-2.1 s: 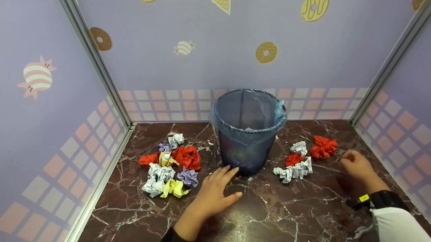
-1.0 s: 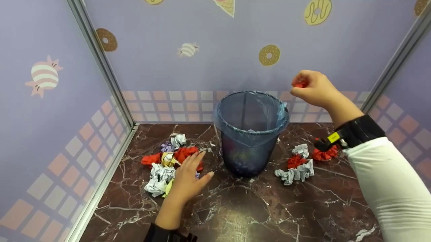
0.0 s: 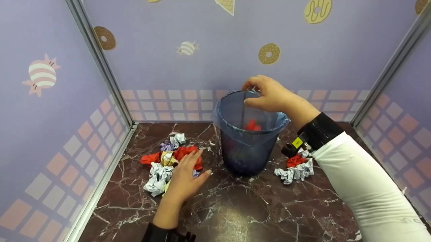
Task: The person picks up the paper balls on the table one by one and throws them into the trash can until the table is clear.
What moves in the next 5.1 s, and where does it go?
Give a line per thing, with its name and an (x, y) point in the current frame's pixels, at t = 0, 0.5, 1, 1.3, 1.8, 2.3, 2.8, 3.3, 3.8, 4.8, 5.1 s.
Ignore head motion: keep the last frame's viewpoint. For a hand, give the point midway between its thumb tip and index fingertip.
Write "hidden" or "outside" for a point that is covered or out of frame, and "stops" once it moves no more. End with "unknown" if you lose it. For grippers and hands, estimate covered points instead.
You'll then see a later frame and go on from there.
white crumpled paper ball: (284, 175) (284, 175) (284, 175) (284, 175) (277, 173) (278, 176) (279, 176) hidden hidden hidden (276, 79)
left hand: (204, 157) (209, 159) (233, 174) (245, 184) (243, 183) (240, 181) unknown
right hand: (243, 95) (263, 100) (295, 113) (287, 141) (272, 173) (273, 175) (275, 176) (278, 178) (283, 173) (295, 84) (268, 82)

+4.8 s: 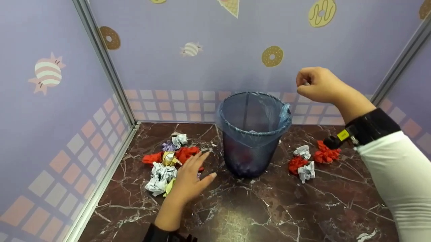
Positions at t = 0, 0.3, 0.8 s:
left hand: (210, 160) (202, 157) unknown
right hand: (298, 87) (271, 84) unknown

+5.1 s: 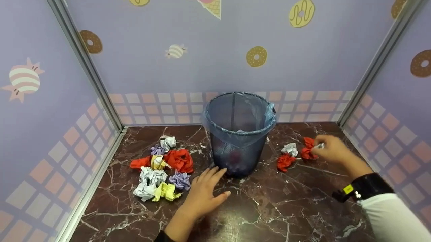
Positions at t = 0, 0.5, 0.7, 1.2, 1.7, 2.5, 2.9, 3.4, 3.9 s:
white crumpled paper ball: (319, 145) (316, 100) (300, 90) (252, 89) (231, 103) hidden hidden hidden hidden
left hand: (226, 177) (203, 166) (195, 163) (184, 161) (181, 161) (181, 161) (185, 160) (206, 166) (233, 184)
right hand: (312, 148) (306, 104) (292, 93) (247, 92) (228, 105) (221, 108) (230, 103) (269, 95) (298, 120)

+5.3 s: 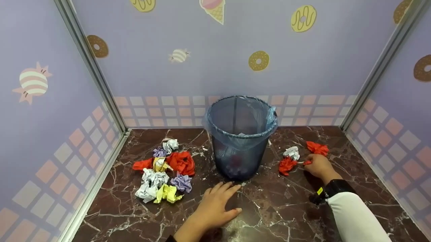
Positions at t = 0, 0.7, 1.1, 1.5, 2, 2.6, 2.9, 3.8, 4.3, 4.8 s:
red crumpled paper ball: (308, 162) (312, 163) (325, 148) (327, 125) (310, 94) (265, 87) (244, 94) (232, 120) (225, 130) (225, 130)
left hand: (239, 194) (235, 190) (229, 184) (216, 174) (197, 165) (189, 163) (183, 162) (181, 160) (199, 163) (232, 182)
right hand: (303, 162) (305, 165) (314, 152) (319, 129) (303, 99) (263, 91) (242, 97) (228, 102) (254, 93) (298, 102)

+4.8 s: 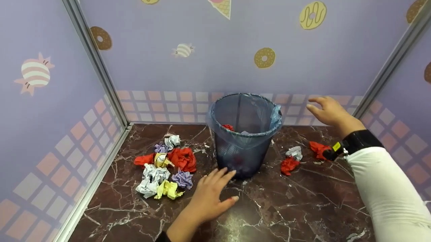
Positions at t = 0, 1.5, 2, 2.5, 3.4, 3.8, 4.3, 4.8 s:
red crumpled paper ball: (319, 150) (322, 155) (323, 157) (324, 162) (337, 145) (332, 109) (290, 87) (257, 98)
left hand: (234, 181) (242, 192) (239, 190) (238, 189) (232, 182) (217, 170) (201, 163) (199, 163)
right hand: (303, 102) (316, 161) (318, 167) (318, 170) (327, 146) (324, 109) (282, 90) (252, 101)

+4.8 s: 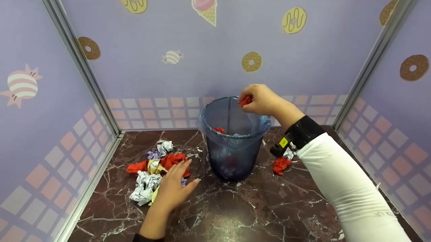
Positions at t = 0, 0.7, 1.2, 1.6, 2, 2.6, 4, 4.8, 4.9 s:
red crumpled paper ball: (245, 101) (238, 100) (238, 134) stops
right hand: (240, 103) (233, 103) (242, 98) (270, 102) (276, 133) (274, 164) (277, 165) (278, 171) (279, 171)

